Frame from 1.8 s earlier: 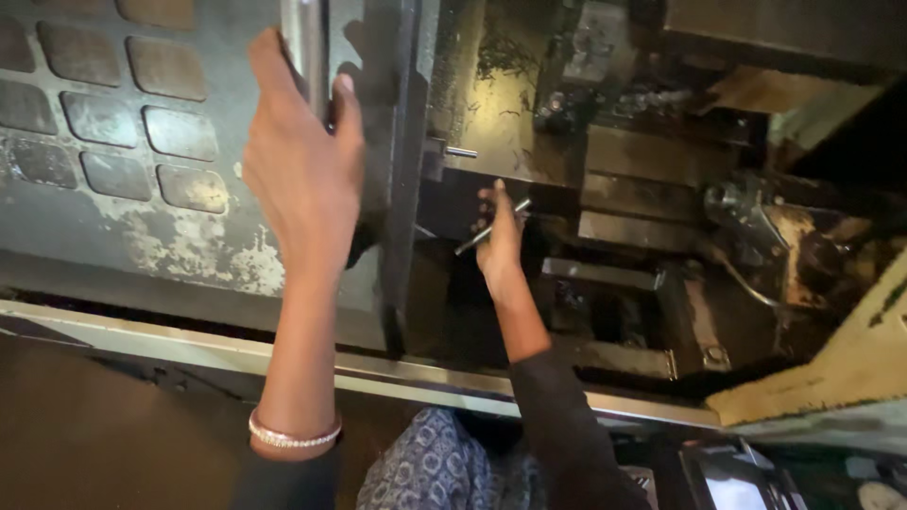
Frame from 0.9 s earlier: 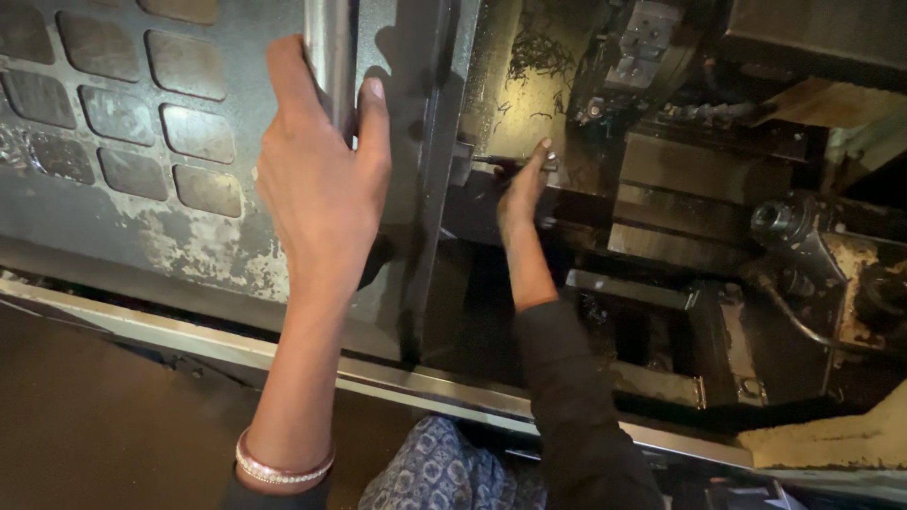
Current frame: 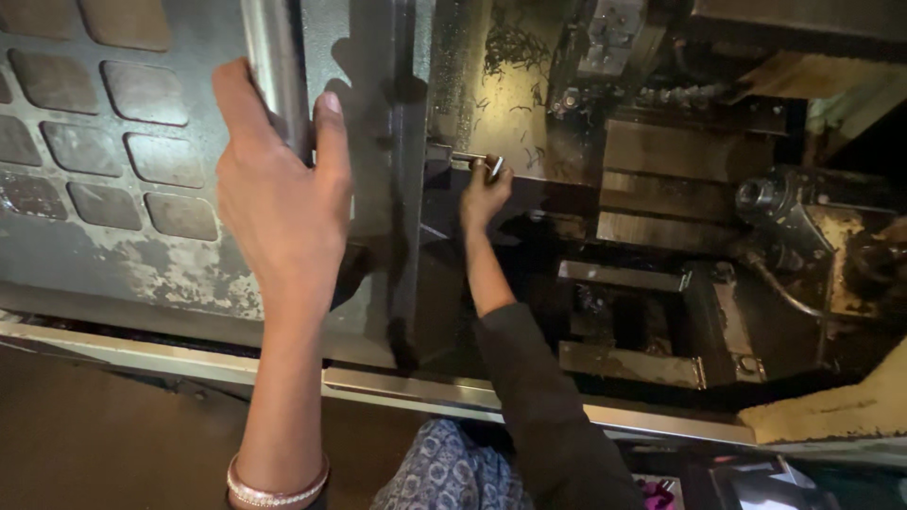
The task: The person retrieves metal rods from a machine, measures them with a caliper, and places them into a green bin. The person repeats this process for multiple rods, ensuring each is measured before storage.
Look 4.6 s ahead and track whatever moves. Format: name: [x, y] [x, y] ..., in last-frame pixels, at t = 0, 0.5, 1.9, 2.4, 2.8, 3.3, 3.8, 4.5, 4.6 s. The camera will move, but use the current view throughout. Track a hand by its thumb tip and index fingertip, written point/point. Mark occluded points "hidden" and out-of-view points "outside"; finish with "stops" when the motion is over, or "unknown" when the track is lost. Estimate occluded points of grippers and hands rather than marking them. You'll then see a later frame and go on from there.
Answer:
grey sliding machine door with handle: [153, 220] [155, 212] [107, 243] [122, 258] [246, 277] [523, 283] [638, 272] [662, 273] [653, 269]
steel rod: [468, 157] [467, 154] [467, 186] [467, 186] hidden hidden hidden hidden hidden
steel rod: [496, 169] [506, 167] [495, 322] [574, 417] [645, 446] outside outside outside outside
left hand: [327, 103]/[262, 82] [331, 91]/[253, 62] [330, 166]/[321, 141] [336, 185]/[307, 191] [517, 209]/[486, 201] outside/[871, 246] outside outside outside
right hand: [482, 160]/[490, 157] [485, 159]/[490, 155] [489, 269]/[481, 264] [547, 354]/[557, 342] [616, 371]/[627, 359] [902, 450]/outside outside outside outside

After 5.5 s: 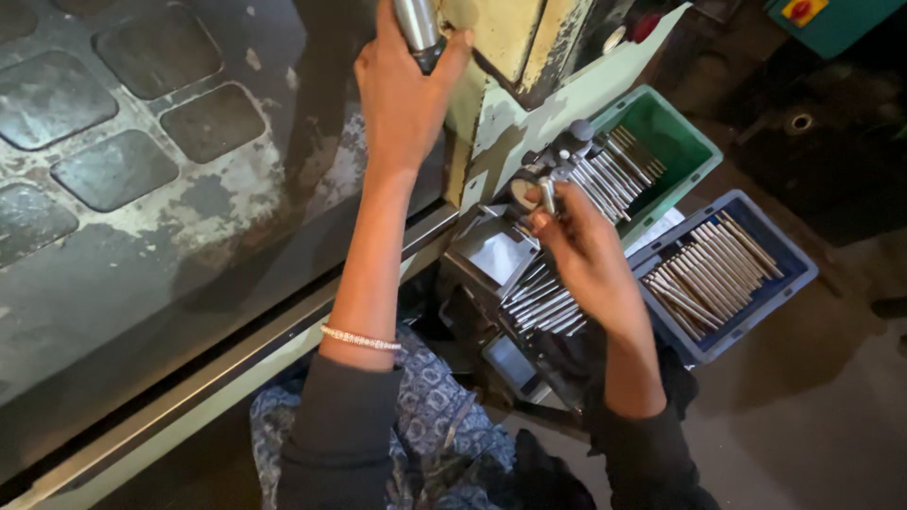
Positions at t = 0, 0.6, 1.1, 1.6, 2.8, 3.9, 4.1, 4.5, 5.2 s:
grey sliding machine door with handle: [176, 153] [174, 152] [175, 152] [175, 156] [174, 158] [113, 198] stops
steel rod: [548, 198] [501, 254] [497, 262] [507, 245] [513, 233] [514, 235] [504, 269] [457, 301] [430, 284]
flat metal snap gauge: hidden hidden hidden hidden [512, 228] [529, 224] [516, 250] [410, 310] [388, 321]
flat metal snap gauge: hidden hidden hidden hidden hidden hidden hidden [414, 316] [379, 357]
left hand: [469, 39]/outside [464, 41]/[426, 28] [468, 39]/[425, 26] [470, 41]/[420, 7] [472, 43]/[425, 16] [430, 144]/[390, 97] [416, 231]/[397, 213] [379, 309]/[396, 288] [375, 316]/[390, 315]
right hand: [537, 221]/[535, 206] [498, 257]/[499, 249] [488, 271]/[491, 262] [500, 259]/[502, 248] [504, 247]/[508, 232] [525, 240]/[532, 218] [512, 268]/[515, 244] [429, 299]/[427, 296] [400, 296]/[395, 296]

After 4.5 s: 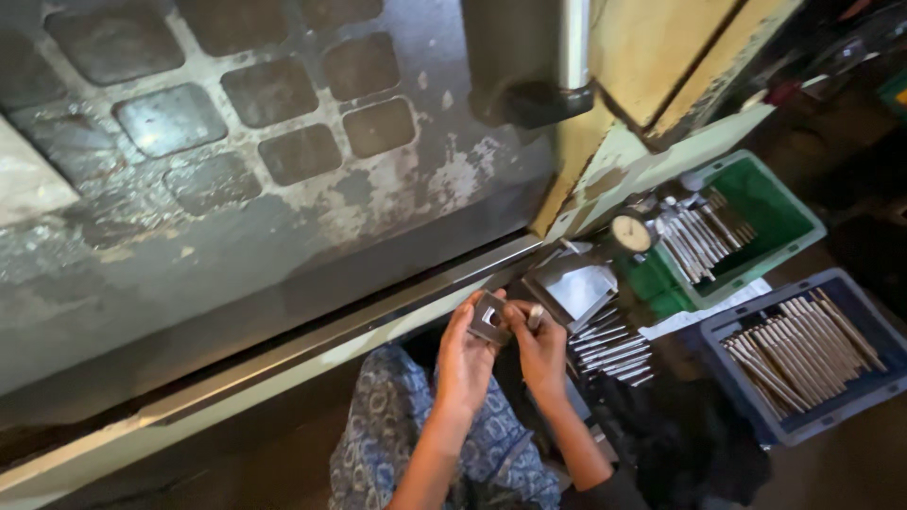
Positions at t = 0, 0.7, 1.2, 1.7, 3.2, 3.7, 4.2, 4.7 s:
steel rod: [536, 317] [518, 296] [461, 308] [462, 317] [512, 296] [471, 283] [416, 308] [410, 315]
flat metal snap gauge: [489, 317] [469, 324] [450, 317] [453, 322] [461, 325] [426, 350] [386, 377] [377, 378]
flat metal snap gauge: [492, 324] [456, 356] [426, 383] [423, 382] [399, 301] [436, 321] [419, 315] [412, 319]
left hand: [462, 311]/[480, 294] [462, 316]/[474, 319] [431, 310]/[444, 322] [441, 321]/[454, 319] [393, 309]/[406, 303] [422, 309]/[443, 319] [396, 293]/[412, 341] [393, 297]/[408, 328]
right hand: [509, 310]/[506, 308] [488, 302]/[481, 301] [481, 320]/[479, 304] [486, 335]/[493, 313] [493, 315]/[488, 311] [461, 298]/[451, 302] [440, 317]/[441, 303] [423, 331]/[429, 322]

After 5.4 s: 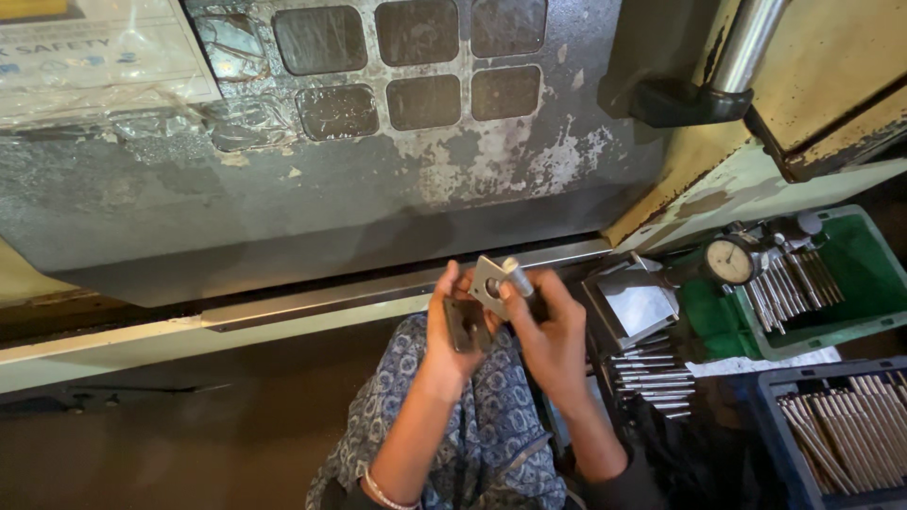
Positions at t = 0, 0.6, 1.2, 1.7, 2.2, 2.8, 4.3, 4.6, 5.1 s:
steel rod: [519, 279] [478, 331] [640, 286] [671, 264] [734, 286] [754, 281] hidden hidden hidden
steel rod: hidden hidden hidden hidden hidden [649, 382] [703, 400] [664, 384] [560, 376]
flat metal snap gauge: [465, 324] [477, 305] [651, 308] [686, 280] [649, 306] hidden hidden hidden hidden
flat metal snap gauge: [490, 285] [481, 303] [649, 307] [685, 278] [672, 275] hidden hidden hidden hidden
left hand: [451, 264]/[481, 272] [467, 247]/[483, 257] [535, 287]/[542, 271] [529, 287]/[537, 282] [602, 321]/[611, 321] [665, 386]/[669, 383] [732, 428]/[735, 373] [668, 387]/[680, 362] [509, 296]/[510, 275]
right hand: [506, 292]/[509, 288] [482, 342]/[499, 303] [639, 306]/[639, 296] [672, 279]/[682, 273] [731, 299]/[742, 297] [745, 281]/[750, 276] [686, 364]/[670, 363] [675, 357]/[655, 353] [521, 351]/[521, 309]

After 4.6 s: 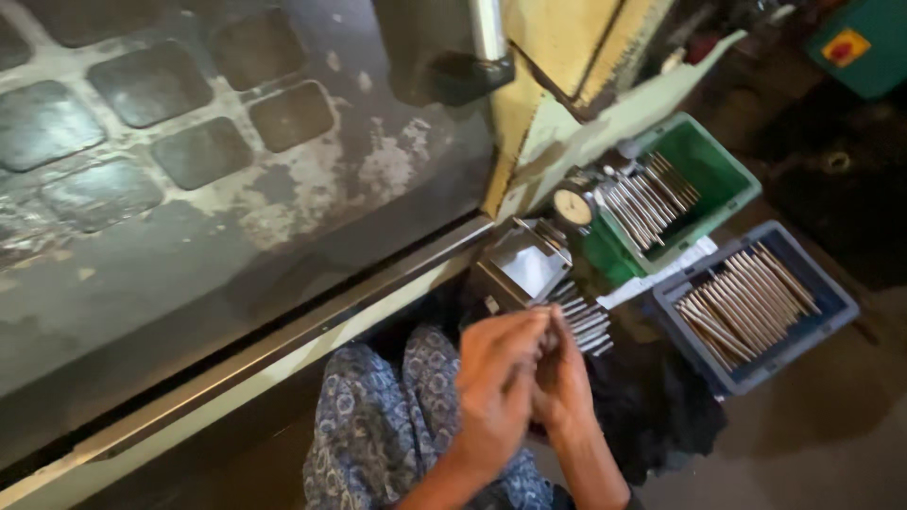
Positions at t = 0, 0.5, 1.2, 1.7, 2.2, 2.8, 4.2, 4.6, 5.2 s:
steel rod: [546, 340] [428, 362] [297, 93] [294, 100] [290, 103] [294, 102] hidden [292, 101] [292, 102]
left hand: [533, 342]/[534, 316] [354, 299]/[352, 279] [155, 73]/[71, 2] [159, 74]/outside [162, 75]/[70, 2] [159, 74]/[74, 2] [155, 74]/[67, 1] [156, 74]/[68, 3] [160, 81]/[66, 8]
right hand: [560, 312]/[543, 314] [384, 350]/[378, 309] [268, 86]/[272, 24] [265, 92]/[273, 35] stops

